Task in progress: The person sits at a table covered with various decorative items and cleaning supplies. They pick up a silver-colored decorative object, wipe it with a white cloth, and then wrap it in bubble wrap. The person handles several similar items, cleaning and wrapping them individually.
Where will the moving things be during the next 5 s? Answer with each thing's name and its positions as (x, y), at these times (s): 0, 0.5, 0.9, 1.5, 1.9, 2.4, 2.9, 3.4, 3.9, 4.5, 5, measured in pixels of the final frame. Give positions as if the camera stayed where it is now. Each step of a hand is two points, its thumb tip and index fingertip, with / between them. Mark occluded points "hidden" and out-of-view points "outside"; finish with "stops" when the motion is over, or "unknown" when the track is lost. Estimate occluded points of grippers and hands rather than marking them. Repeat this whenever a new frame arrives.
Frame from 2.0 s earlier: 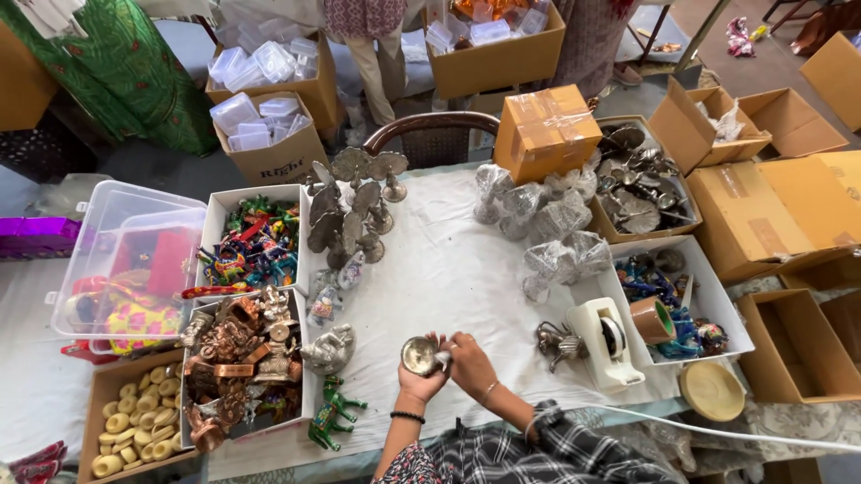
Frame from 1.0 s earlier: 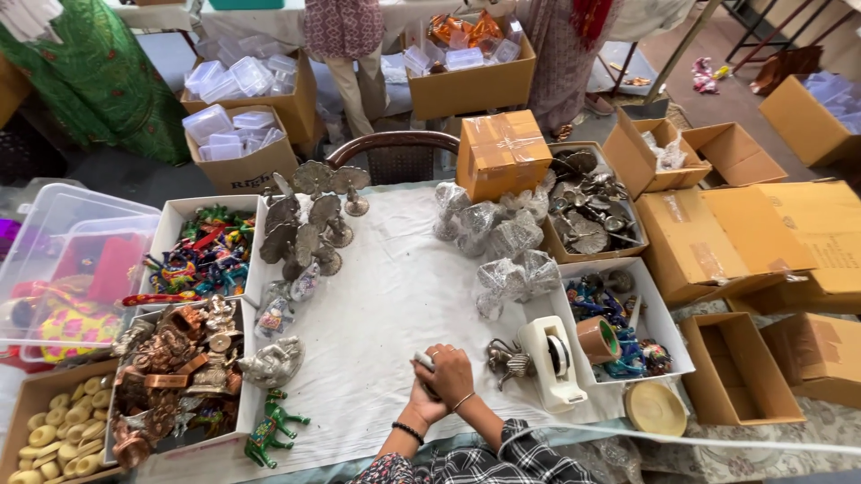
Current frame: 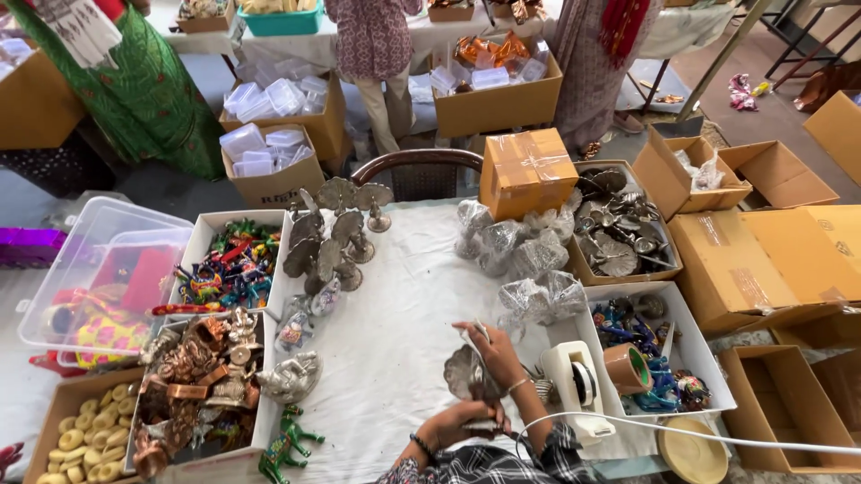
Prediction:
silver peacock figurine: (470, 380) (473, 394) (477, 379) (467, 351) (465, 357) (469, 366) (474, 361) (453, 357) (428, 357) (439, 353) (437, 348)
small white cloth: (475, 336) (483, 343) (481, 355) (453, 354) (474, 330) (488, 347) (491, 346) (480, 336) (410, 352) (418, 350) (448, 337)
left hand: (490, 401)/(495, 410) (497, 422)/(504, 410) (499, 409)/(502, 427) (457, 378)/(450, 374) (462, 382)/(447, 372) (450, 372)/(450, 374) (446, 374)/(467, 339) (470, 374)/(422, 329) (393, 345)/(426, 334) (402, 336)/(421, 319) (450, 349)/(440, 319)
right hand: (470, 321)/(456, 322) (466, 338)/(470, 342) (492, 324)/(479, 336) (445, 363)/(437, 335) (432, 343)/(429, 316) (502, 331)/(489, 343) (503, 337)/(491, 337) (471, 324)/(469, 323) (411, 389)/(400, 359) (404, 383)/(417, 344) (453, 311)/(430, 319)

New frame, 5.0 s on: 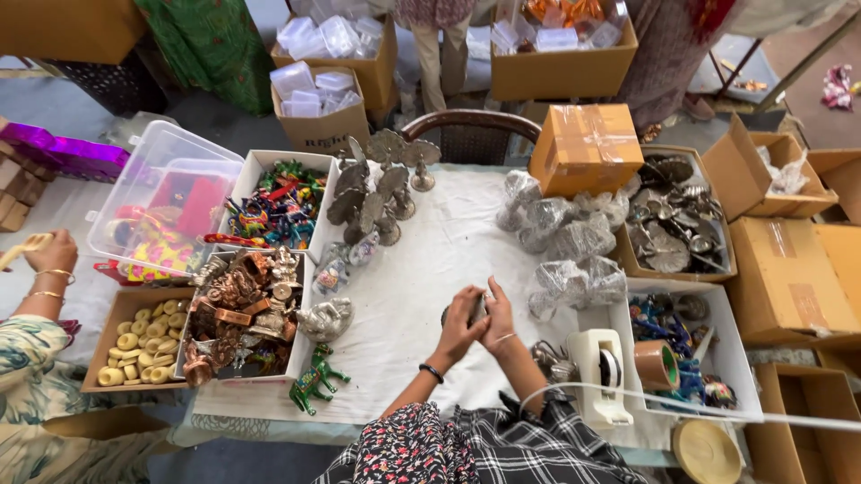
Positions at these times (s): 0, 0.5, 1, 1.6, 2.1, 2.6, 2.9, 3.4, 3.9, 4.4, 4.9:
silver peacock figurine: (471, 313) (467, 324) (472, 325) (463, 331) (479, 353) (476, 349) (472, 353) (472, 361) (477, 355) (476, 309) (484, 308)
small white cloth: (483, 304) (459, 320) (458, 321) (458, 322) (483, 323) (518, 301) (517, 316) (461, 354) (480, 319) (504, 322) (518, 329)
left hand: (485, 316)/(478, 285) (450, 290)/(453, 283) (452, 304)/(455, 287) (472, 328)/(459, 297) (458, 310)/(485, 316) (456, 299)/(496, 313) (458, 304)/(495, 319) (458, 299)/(480, 327) (463, 303)/(492, 327) (456, 305)/(457, 278) (470, 315)/(474, 276)
right hand: (492, 279)/(467, 285) (462, 318)/(459, 304) (458, 308)/(457, 294) (466, 318)/(458, 322) (492, 324)/(485, 308) (534, 284)/(515, 276) (517, 302)/(508, 293) (468, 353)/(462, 323) (490, 313)/(492, 309) (522, 306)/(509, 299) (519, 312)/(513, 313)

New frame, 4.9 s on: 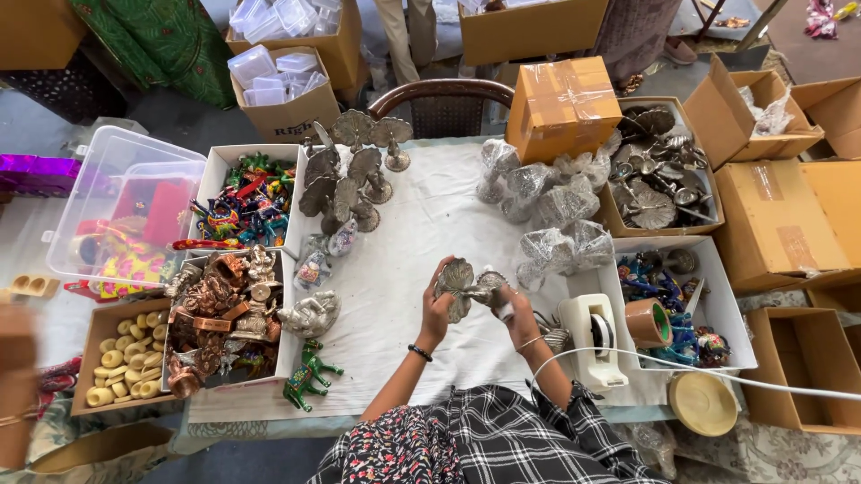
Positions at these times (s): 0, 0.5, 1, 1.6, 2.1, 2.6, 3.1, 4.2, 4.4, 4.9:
silver peacock figurine: (464, 288) (463, 295) (446, 288) (444, 294) (446, 268) (432, 272) (434, 298) (450, 284) (446, 324) (412, 308)
small white cloth: (502, 304) (507, 291) (491, 277) (496, 320) (486, 290) (485, 285) (423, 270) (400, 291) (440, 287) (462, 279)
left hand: (449, 298)/(450, 257) (444, 287)/(452, 280) (432, 293)/(445, 291) (423, 285)/(421, 264) (443, 269)/(415, 253) (417, 260)/(432, 252) (434, 267)/(451, 260) (451, 287)/(455, 277) (451, 299)/(455, 296) (405, 296)/(419, 292)
right hand: (501, 287)/(495, 288) (494, 286)/(504, 293) (495, 278)/(492, 269) (487, 299)/(480, 301) (475, 291)/(483, 288) (483, 296)/(483, 286) (429, 276)/(424, 253) (403, 297)/(396, 279) (446, 270)/(441, 279) (465, 273)/(459, 284)

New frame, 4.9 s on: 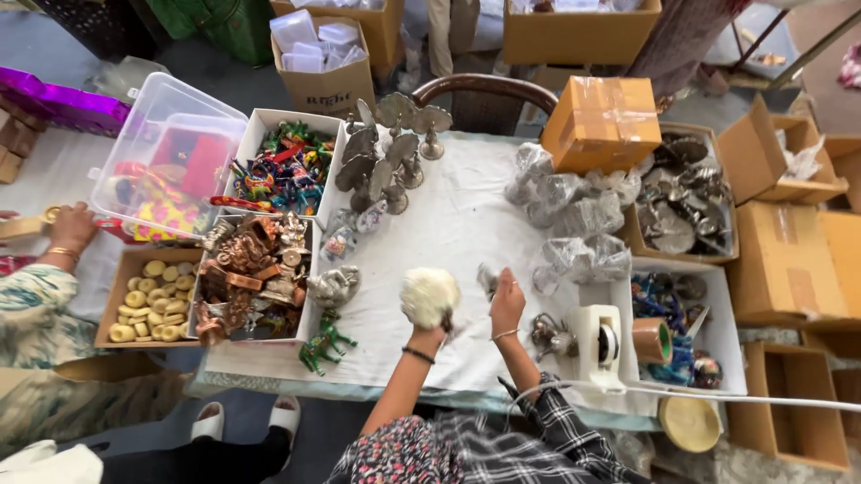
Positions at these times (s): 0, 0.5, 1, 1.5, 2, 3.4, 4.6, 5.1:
silver peacock figurine: (430, 300) (482, 328) (415, 328) (435, 330) (431, 331) (430, 331) (416, 330) (417, 332)
small white cloth: (487, 280) (478, 297) (434, 334) (460, 328) (457, 326) (463, 355) (450, 337) (440, 356)
left hand: (425, 287)/(439, 285) (468, 297)/(470, 302) (433, 301)/(445, 299) (447, 321)/(450, 319) (453, 315)/(449, 324) (445, 315)/(440, 325) (436, 315)/(435, 324) (431, 314)/(429, 323)
right hand: (492, 274)/(483, 284) (477, 308)/(468, 298) (444, 327)/(442, 323) (465, 320)/(462, 322) (476, 322)/(465, 325) (474, 335)/(462, 348) (450, 344)/(453, 336) (450, 361)/(445, 351)

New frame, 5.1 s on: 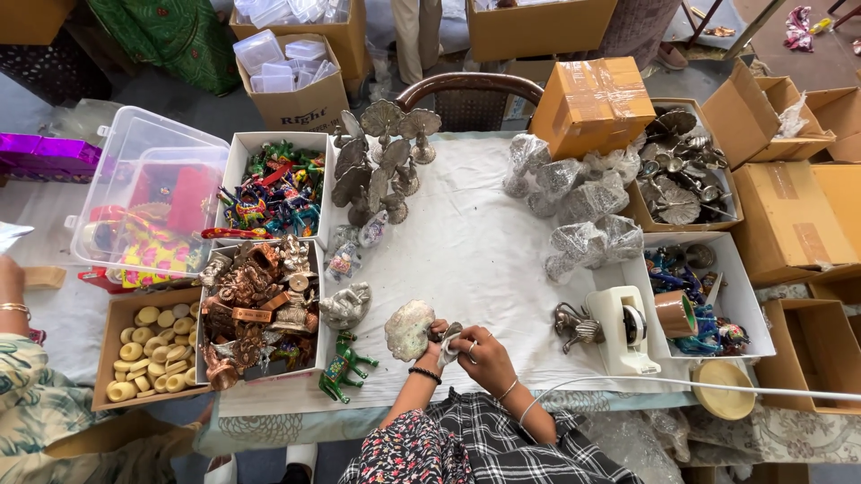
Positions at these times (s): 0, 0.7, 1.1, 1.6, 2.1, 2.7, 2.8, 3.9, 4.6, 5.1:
silver peacock figurine: (418, 332) (404, 340) (405, 345) (407, 345) (407, 344) (424, 336) (423, 330) (433, 341) (442, 308) (449, 275)
small white cloth: (448, 350) (437, 364) (427, 345) (445, 348) (448, 344) (473, 302) (445, 311) (452, 317) (439, 285) (441, 256)
left hand: (430, 312)/(430, 321) (417, 317)/(416, 329) (426, 325)/(418, 335) (420, 328)/(418, 336) (419, 324)/(417, 333) (432, 321)/(436, 328) (434, 320)/(441, 325) (443, 322)/(444, 312) (428, 294)/(437, 290) (445, 261)/(437, 266)
right hand: (458, 353)/(452, 343) (442, 360)/(439, 353) (437, 333)/(431, 328) (442, 349)/(439, 343) (451, 351)/(444, 346) (479, 283)/(465, 297) (460, 292)/(447, 301) (447, 325)/(441, 316) (438, 280)/(441, 269) (462, 240)/(436, 252)

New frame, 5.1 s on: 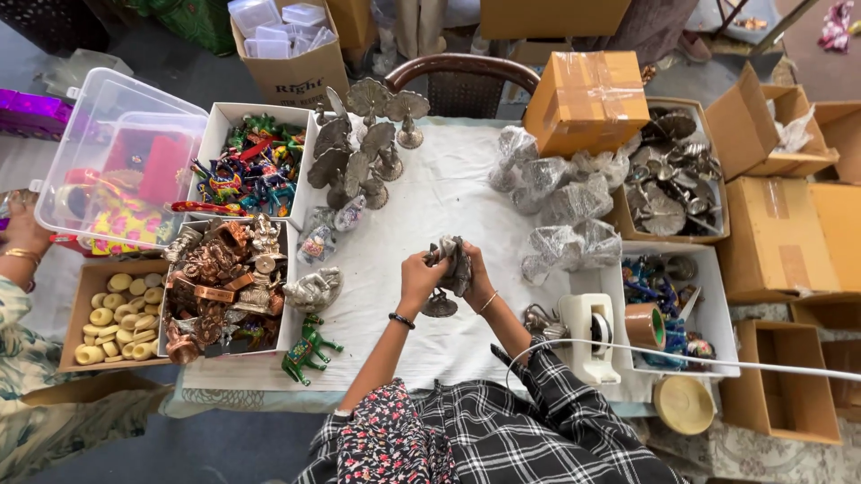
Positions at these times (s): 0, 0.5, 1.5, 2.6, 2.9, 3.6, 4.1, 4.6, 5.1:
silver peacock figurine: (449, 274) (449, 269) (461, 274) (468, 313) (465, 306) (467, 300) (454, 296) (463, 291) (447, 282)
small white cloth: (443, 253) (449, 246) (453, 263) (467, 281) (461, 276) (460, 282) (431, 301) (408, 273) (408, 273)
left hand: (446, 259)/(438, 263) (453, 261)/(453, 240) (451, 280)/(453, 276) (466, 288)/(468, 290) (466, 285)/(462, 287) (460, 288)/(462, 287) (432, 304)/(424, 306) (443, 277)/(430, 258) (437, 280)/(430, 265)
right hand: (465, 241)/(437, 250) (471, 233)/(449, 218) (473, 258)/(465, 224) (475, 288)/(467, 266) (468, 290)/(463, 274) (468, 285)/(467, 270) (464, 289)/(462, 272) (468, 283)/(466, 265) (517, 318)/(518, 297)

